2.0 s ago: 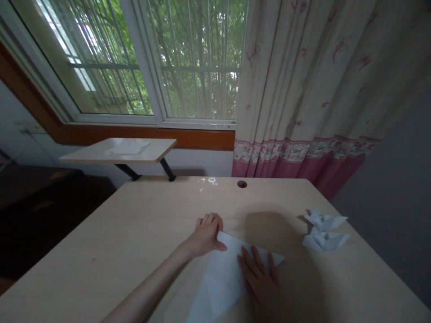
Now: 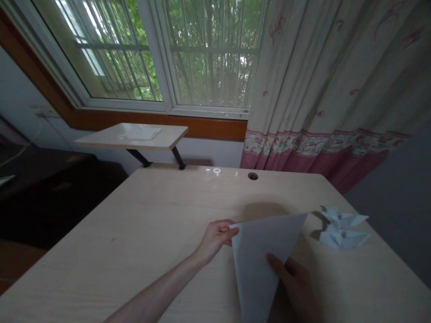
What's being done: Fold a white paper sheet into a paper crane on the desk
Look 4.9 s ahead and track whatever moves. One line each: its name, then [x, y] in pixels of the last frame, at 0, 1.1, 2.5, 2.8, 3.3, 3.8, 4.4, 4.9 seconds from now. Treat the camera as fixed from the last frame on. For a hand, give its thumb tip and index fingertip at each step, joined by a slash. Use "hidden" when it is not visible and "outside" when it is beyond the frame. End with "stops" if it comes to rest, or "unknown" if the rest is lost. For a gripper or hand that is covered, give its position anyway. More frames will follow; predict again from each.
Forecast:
white folded paper triangle: [261, 257] [261, 257] [262, 261] [264, 264] [250, 260] stops
left hand: [240, 229]/[240, 235] [238, 228]/[236, 230] [239, 228]/[233, 233] [239, 229]/[235, 234] [232, 226]/[232, 226] [234, 227]/[233, 229] [232, 228]/[229, 223] [231, 227]/[229, 223]
right hand: [269, 253]/[264, 261] [270, 252]/[264, 260] [278, 251]/[272, 248] [277, 253]/[282, 266] [279, 253]/[279, 253] [268, 260]/[257, 251] [267, 262]/[255, 251] [267, 264]/[256, 251]

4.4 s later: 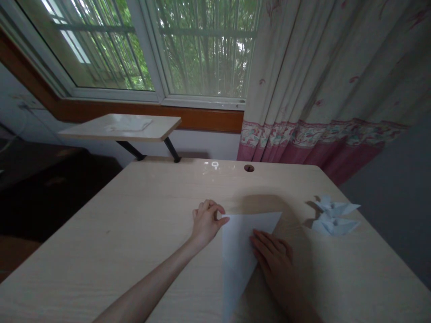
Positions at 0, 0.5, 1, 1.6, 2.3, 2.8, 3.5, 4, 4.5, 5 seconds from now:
left hand: [227, 218]/[224, 213] [226, 218]/[224, 214] [227, 219]/[233, 219] [225, 226]/[239, 228] [231, 221]/[237, 227] [232, 222]/[237, 227] [232, 221]/[238, 227] [233, 222]/[238, 228] [232, 223]/[235, 227] [219, 209]/[226, 207]
right hand: [260, 249]/[249, 240] [260, 252]/[250, 239] [262, 247]/[256, 241] [262, 251]/[254, 251] [259, 262]/[256, 264] [255, 274]/[254, 279] [241, 299]/[237, 304] outside [239, 300]/[239, 305] [255, 262]/[248, 241]

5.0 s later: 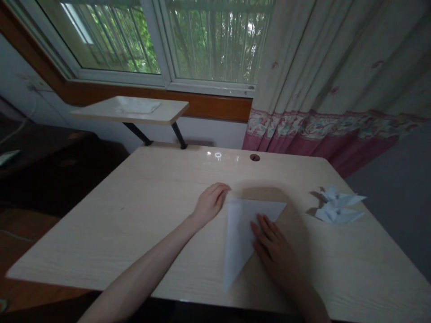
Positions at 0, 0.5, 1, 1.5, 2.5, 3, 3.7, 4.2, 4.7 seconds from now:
left hand: [224, 193]/[231, 192] [237, 213]/[237, 196] [236, 214]/[236, 200] [241, 210]/[237, 199] [238, 205]/[238, 201] [237, 200]/[234, 201] stops
right hand: [257, 242]/[251, 224] [250, 254]/[249, 233] [247, 250]/[251, 225] [247, 251]/[252, 227] [269, 209]/[264, 215] [244, 230]/[234, 224] [211, 272]/[203, 257] [209, 276]/[202, 264] [210, 280]/[202, 268]

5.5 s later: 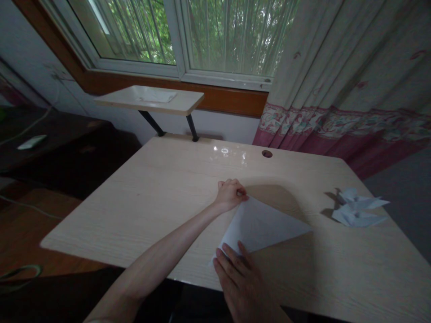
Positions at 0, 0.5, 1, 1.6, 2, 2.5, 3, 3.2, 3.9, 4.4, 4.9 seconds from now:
left hand: [247, 196]/[245, 195] [248, 194]/[245, 196] [248, 196]/[245, 197] [249, 196]/[249, 193] [253, 211]/[256, 206] [236, 249]/[253, 234] [242, 248]/[250, 232] [247, 254]/[250, 232] [245, 250]/[249, 232] [225, 235]/[218, 223] [226, 224]/[227, 223]
right hand: [221, 284]/[212, 262] [219, 282]/[213, 263] [218, 283]/[215, 268] [277, 250]/[260, 234] [291, 245]/[270, 228] [290, 251]/[273, 233] [276, 266]/[272, 242] [278, 271]/[272, 246] [263, 219]/[254, 212] [266, 217]/[254, 208] [268, 213]/[259, 200]

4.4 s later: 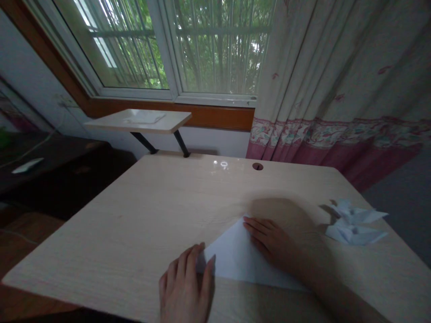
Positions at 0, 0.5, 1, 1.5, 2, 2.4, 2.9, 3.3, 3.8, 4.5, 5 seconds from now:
white folded paper triangle: [246, 260] [250, 258] [258, 253] [258, 254] [259, 254] [258, 254] [259, 253] [259, 254] [257, 256] [254, 260] [250, 256]
left hand: [209, 262]/[202, 247] [210, 248]/[212, 246] [214, 236]/[209, 238] [213, 236]/[208, 237] [213, 237]/[208, 237] [214, 236]/[209, 235] [208, 231]/[200, 224] [244, 261]/[250, 245] [249, 222]/[249, 219] [254, 218]/[251, 219] [251, 215]/[250, 217]
right hand: [256, 237]/[243, 227] [257, 233]/[248, 218] [266, 218]/[267, 229] [265, 218]/[267, 228] [264, 218]/[266, 223] [265, 217]/[264, 224] [265, 217]/[263, 223] [263, 219]/[264, 224] [261, 219]/[261, 220] [261, 222]/[259, 224] [276, 231]/[268, 227]

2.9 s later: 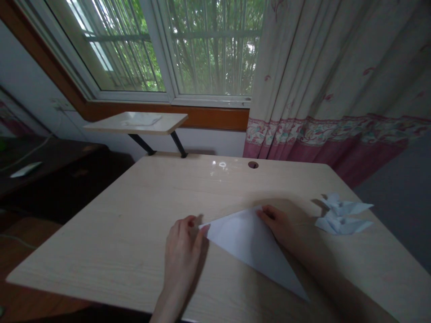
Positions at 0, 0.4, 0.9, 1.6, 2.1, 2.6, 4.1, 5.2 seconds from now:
white folded paper triangle: [253, 245] [254, 246] [251, 248] [249, 252] [245, 249] [240, 247] [242, 250] [241, 250]
left hand: [205, 225]/[197, 220] [239, 253]/[245, 238] [244, 217]/[244, 215] [248, 213]/[246, 214] [246, 211]/[246, 212] [243, 210]/[243, 211] stops
right hand: [259, 212]/[258, 218] [258, 214]/[259, 218] [256, 214]/[256, 215] [256, 217]/[253, 219] [268, 223]/[261, 220] [261, 274]/[245, 255] [264, 318]/[255, 265] [294, 307]/[283, 268]

